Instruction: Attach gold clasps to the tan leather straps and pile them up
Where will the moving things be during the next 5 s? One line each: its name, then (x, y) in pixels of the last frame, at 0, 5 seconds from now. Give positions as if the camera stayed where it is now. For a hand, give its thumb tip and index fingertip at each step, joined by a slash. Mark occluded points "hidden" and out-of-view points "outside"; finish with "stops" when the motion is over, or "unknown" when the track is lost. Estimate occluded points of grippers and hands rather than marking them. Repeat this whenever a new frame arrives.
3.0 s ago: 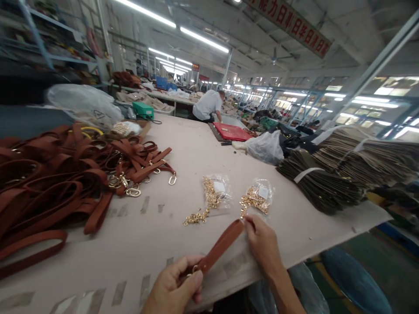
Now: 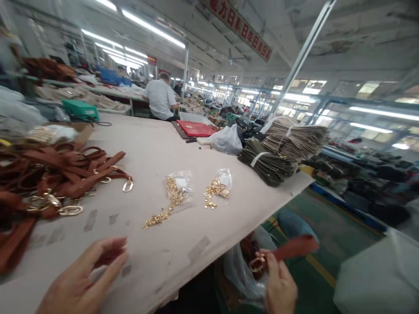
left hand: (125, 245)/(121, 237) (125, 179)/(122, 181)
right hand: (269, 255)/(263, 256) (140, 249)/(142, 231)

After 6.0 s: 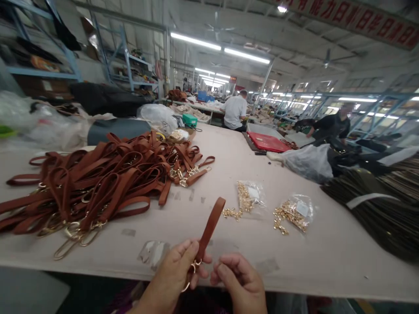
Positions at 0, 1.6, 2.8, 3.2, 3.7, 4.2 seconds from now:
tan leather strap with gold clasp: (208, 231) hidden hidden (240, 233) (235, 233) (238, 238)
small gold rivet: hidden hidden (283, 239) (259, 250) (238, 253) (228, 255)

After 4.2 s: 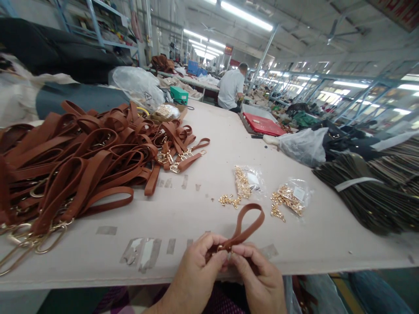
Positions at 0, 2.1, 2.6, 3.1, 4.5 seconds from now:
tan leather strap with gold clasp: (189, 161) (197, 155) (176, 226) (219, 244) (228, 235)
left hand: (227, 252)/(234, 253) (204, 161)/(202, 156) (194, 211)/(203, 204) (222, 251)/(230, 251) (229, 236)/(232, 229)
right hand: (234, 254)/(231, 255) (247, 233)/(243, 221) (240, 221)/(238, 216) (222, 256)/(219, 254) (287, 221)/(284, 216)

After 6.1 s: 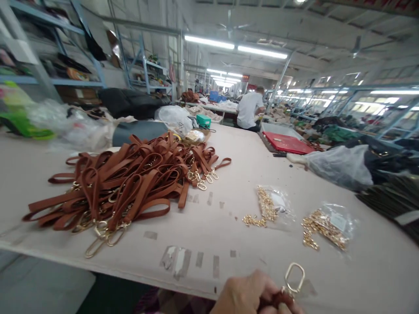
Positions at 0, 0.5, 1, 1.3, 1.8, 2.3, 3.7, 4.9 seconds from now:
tan leather strap with gold clasp: (283, 300) outside hidden hidden hidden hidden hidden hidden
tan leather strap with gold clasp: (183, 195) (185, 197) (186, 200) (188, 196) (188, 212) (193, 217) (245, 281) (258, 258)
left hand: outside/(279, 301) (198, 186)/(197, 187) (193, 187)/(192, 186) (184, 204)/(189, 210) (182, 219)/(192, 215) (189, 219)/(198, 217) (253, 291)/(270, 302) (258, 257)/(262, 265)

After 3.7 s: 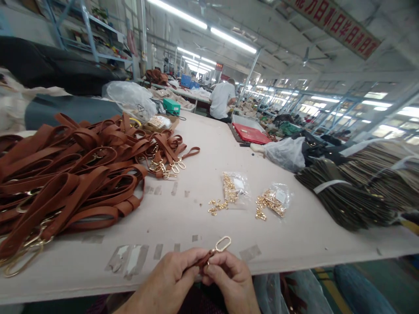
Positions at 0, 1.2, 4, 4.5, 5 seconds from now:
tan leather strap with gold clasp: (202, 261) (217, 237) hidden hidden hidden
tan leather strap with gold clasp: hidden hidden hidden (145, 187) (195, 219)
left hand: (207, 268)/(221, 272) (216, 236)/(220, 242) unknown
right hand: (209, 267)/(210, 269) (267, 216)/(262, 212) (235, 247)/(233, 232) unknown

